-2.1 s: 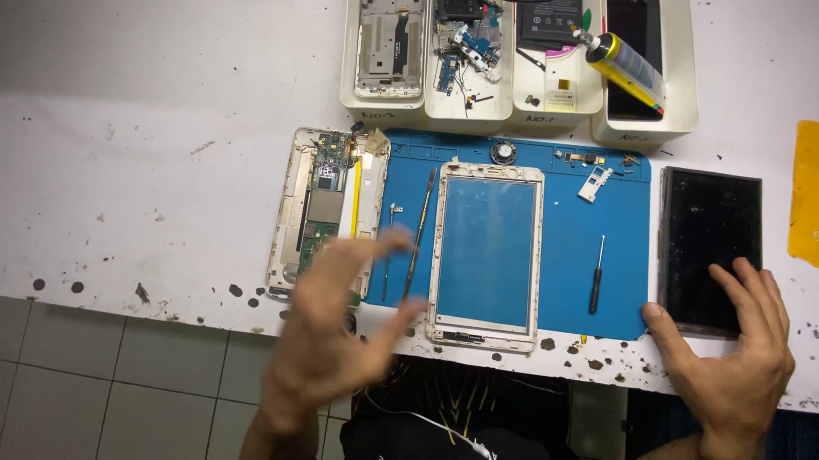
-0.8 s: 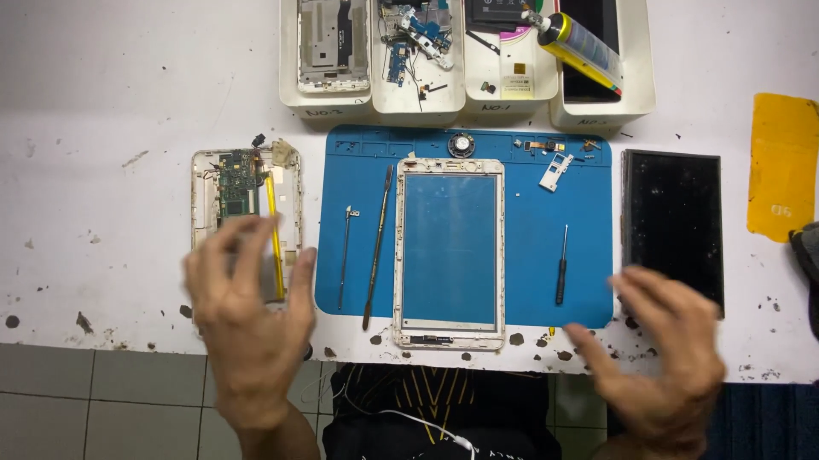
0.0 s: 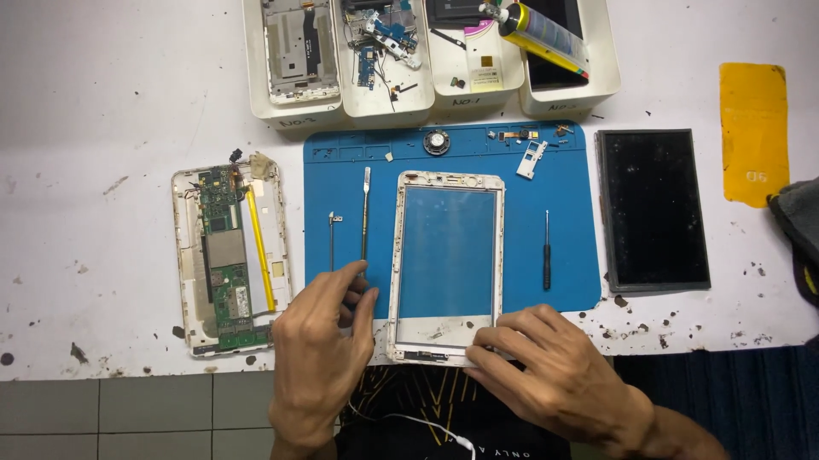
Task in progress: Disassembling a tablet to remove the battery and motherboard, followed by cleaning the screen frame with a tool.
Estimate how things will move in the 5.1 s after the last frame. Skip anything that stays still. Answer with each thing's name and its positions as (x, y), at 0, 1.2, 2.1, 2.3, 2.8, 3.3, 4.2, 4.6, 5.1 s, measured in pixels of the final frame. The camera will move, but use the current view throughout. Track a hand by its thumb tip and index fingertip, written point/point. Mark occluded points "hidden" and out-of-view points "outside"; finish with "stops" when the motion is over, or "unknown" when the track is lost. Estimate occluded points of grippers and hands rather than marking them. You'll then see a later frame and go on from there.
white touchscreen frame: (445, 268) (675, 210) (655, 201) stops
small white plastic slot cover: (531, 158) (531, 158) (531, 158) (531, 158) (538, 168) (541, 169) stops
left hand: (375, 294)/(368, 266) (369, 297)/(359, 265) (370, 293)/(362, 258) (378, 296)/(364, 262) (313, 320)/(298, 293) (289, 236)/(295, 203) (330, 231)/(338, 204) (314, 241)/(339, 223) (312, 217)/(335, 204)
right hand: (464, 372)/(476, 358) (706, 300)/(732, 294) (640, 238)/(651, 230) (582, 193)/(546, 162) (560, 178)/(531, 155) (511, 196)/(500, 173) (530, 145)/(537, 129) (533, 152)/(522, 133) (377, 253)/(358, 245)

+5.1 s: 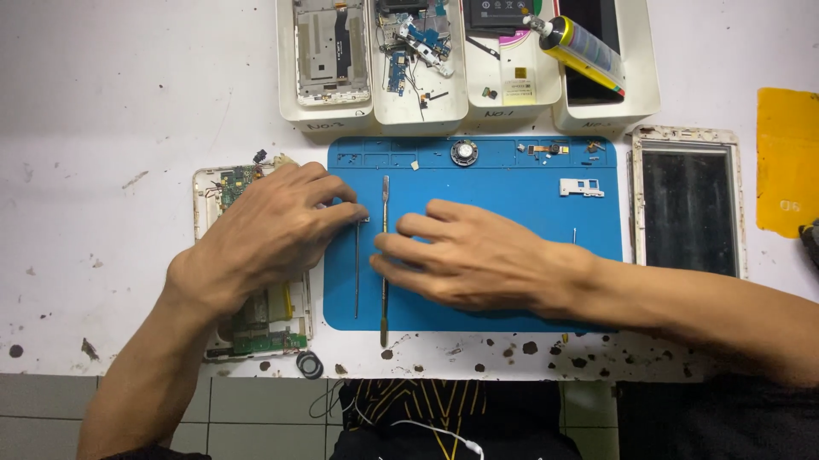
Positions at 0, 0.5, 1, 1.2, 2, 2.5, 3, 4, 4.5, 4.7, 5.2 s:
green motherboard: (243, 249) (243, 249) (243, 249) (243, 249) (243, 249) (243, 249) (243, 249) (239, 257) (239, 260) (273, 265) (363, 252)
metal pry tool: (384, 261) (401, 270) (458, 233) (562, 141) (711, 203) (697, 213) stops
thin cable strip with metal tab: (357, 268) (357, 268) (357, 268) (357, 268) (356, 248) (404, 263) (542, 234) (711, 231) stops
left hand: (341, 222)/(364, 210) (364, 232)/(352, 203) (341, 231)/(351, 193) (338, 233)/(352, 186) (347, 232)/(351, 167) (407, 229)/(399, 186) (402, 215)/(395, 182) (263, 229)/(211, 158) (254, 235)/(216, 160) (288, 235)/(263, 165) (370, 217)/(339, 164)
right hand: (407, 263)/(388, 254) (397, 266)/(400, 260) (493, 220)/(465, 209) (598, 146)/(582, 118) (716, 209)/(733, 189) (627, 228)/(641, 196) (541, 276)/(540, 269) (703, 289)/(730, 256) (624, 320)/(639, 287) (556, 340)/(563, 298) (373, 347)/(388, 282)

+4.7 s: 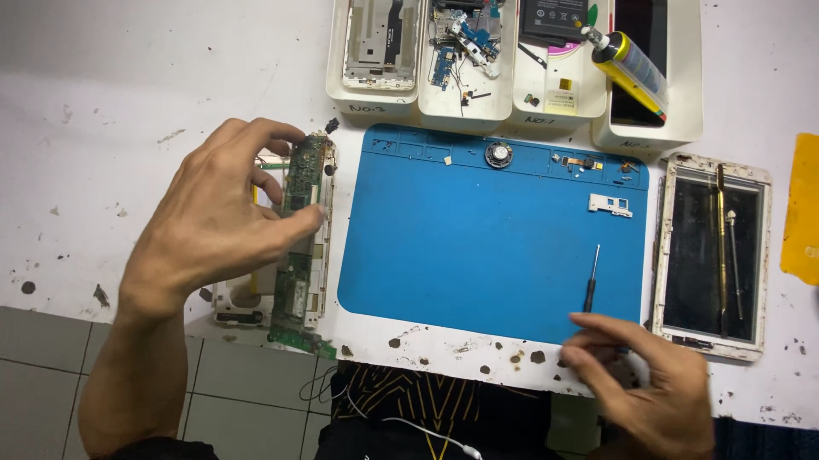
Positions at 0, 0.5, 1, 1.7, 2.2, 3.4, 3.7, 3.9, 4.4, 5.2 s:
green motherboard: (299, 236) (390, 236) (434, 248) (433, 245) stops
silver battery with yellow edges: (273, 233) (273, 233) (273, 233) (267, 232) (269, 227) (344, 204) (421, 210) (427, 209) (433, 244) (426, 262)
thin black strip: hidden (249, 216) (249, 216) (249, 216) (249, 216) (249, 216) (249, 216) (249, 216) (249, 216) (248, 240)
left hand: (320, 209)/(303, 137) (403, 202)/(378, 146) (285, 223)/(238, 167) (298, 242)/(220, 173) (303, 240)/(236, 192) (341, 194)/(331, 164) (414, 201)/(415, 164) (391, 214)/(396, 186) (302, 160)/(309, 140) (249, 217)/(241, 234)
right hand: (567, 352)/(579, 311) (388, 331)/(410, 270) (490, 306)/(477, 276) (471, 307)/(480, 265) (465, 318)/(483, 267) (467, 323)/(471, 256) (436, 266)/(431, 225) (447, 243)/(443, 221) (454, 272)/(449, 256) (447, 284)/(437, 267)

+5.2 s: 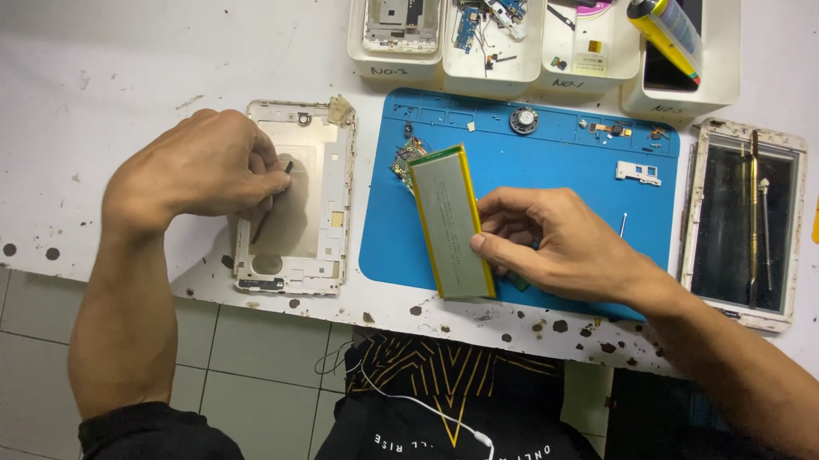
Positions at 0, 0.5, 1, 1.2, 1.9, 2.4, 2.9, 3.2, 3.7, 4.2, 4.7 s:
green motherboard: (420, 176) (420, 176) (420, 176) (420, 176) (420, 176) (420, 176) (420, 176) (420, 176) (460, 201) (461, 206) (350, 169)
silver battery with yellow edges: (452, 224) (417, 253) stops
thin black strip: (271, 203) (353, 167) (388, 169) (383, 175) (382, 163) stops
left hand: (273, 178)/(265, 196) (360, 140)/(348, 160) (384, 142)/(381, 164) (381, 147)/(376, 170) (378, 123)/(369, 115) (378, 139)/(359, 132) (355, 134)/(351, 135) (375, 144)/(371, 130) (371, 137)/(366, 123) (341, 65)/(346, 52) (324, 139)/(341, 130)
right hand: (473, 245)/(462, 230) (436, 252)/(424, 246) (437, 254)/(462, 249) (468, 258)/(488, 228) (753, 241)/(781, 225) (765, 243)/(781, 228) (592, 274)/(607, 248) (564, 256)/(578, 233) (486, 265)/(505, 220) (497, 262)/(513, 223) (363, 243)/(388, 213)

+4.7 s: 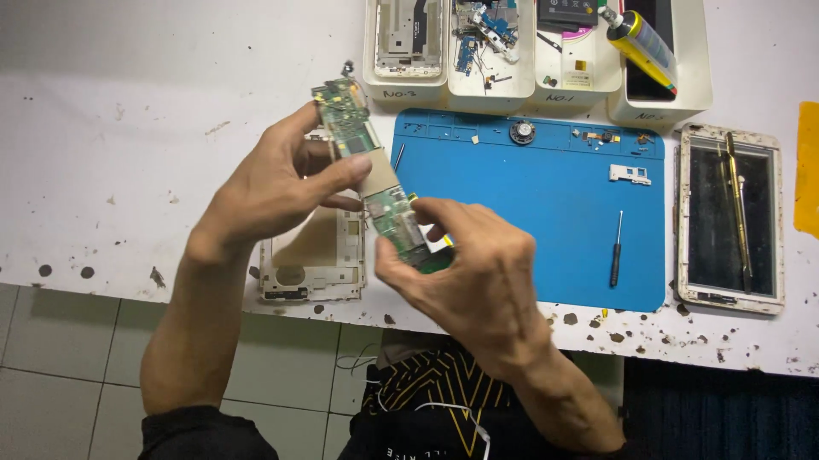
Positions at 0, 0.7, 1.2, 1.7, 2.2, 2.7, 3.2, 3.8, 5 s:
green motherboard: (375, 174) (308, 200) stops
silver battery with yellow edges: (435, 243) (435, 243) (438, 263) (422, 264) (318, 235) (307, 222) (300, 216) stops
thin cable strip with metal tab: (745, 224) (745, 224) (745, 224) (745, 224) (745, 224) (745, 224) (745, 224) (745, 224) (742, 204)
thin black strip: (398, 158) (398, 158) (398, 158) (390, 165) (366, 169) stops
left hand: (351, 149)/(361, 143) (309, 188)/(285, 154) (383, 273)/(450, 228) (344, 235)/(432, 222) (268, 210)/(324, 198) (261, 235)/(325, 191) (428, 288)/(431, 250) (429, 282)/(429, 247) (422, 280)/(426, 251)
right hand: (387, 240)/(409, 212) (629, 316)/(654, 295) (653, 315)/(661, 302) (660, 327)/(672, 309) (650, 339)/(663, 311) (697, 275)/(761, 247) (669, 282)/(806, 238) (726, 255)/(783, 224) (748, 224)/(775, 254)

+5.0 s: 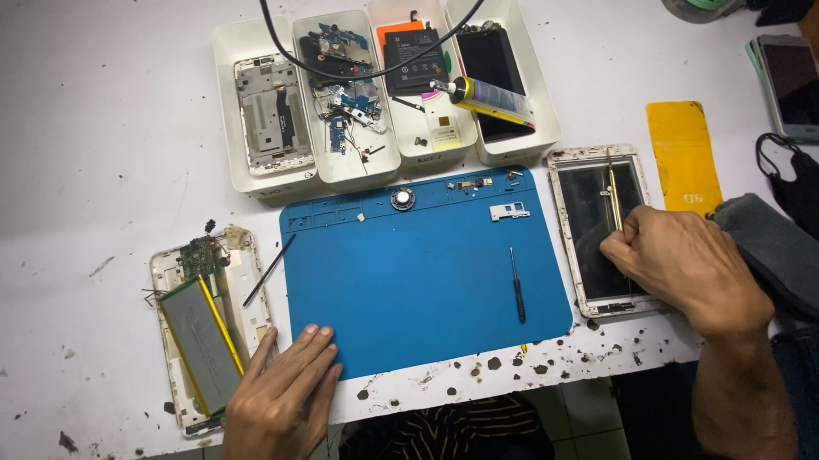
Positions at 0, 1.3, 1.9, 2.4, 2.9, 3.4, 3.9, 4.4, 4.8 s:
white touchscreen frame: (609, 231) (609, 231) (619, 225) (664, 220) (477, 293) (425, 308) (419, 308) (419, 312) (415, 321)
metal pry tool: (618, 222) (659, 189) stops
thin cable strip with metal tab: (613, 224) (655, 200) stops
left hand: (343, 373)/(338, 345) (344, 367)/(341, 344) (344, 367)/(342, 344) (356, 369)/(348, 340) (437, 335)/(420, 275) (382, 340)/(375, 289) (360, 340)/(349, 285) (356, 342)/(344, 284) (361, 341)/(349, 293)
right hand: (623, 240)/(651, 263) (640, 252)/(682, 232) (616, 279)/(672, 251) (695, 269)/(707, 262) (541, 329)/(522, 309) (491, 348)/(484, 306) (486, 350)/(481, 299) (486, 352)/(482, 300) (466, 440)/(476, 311)

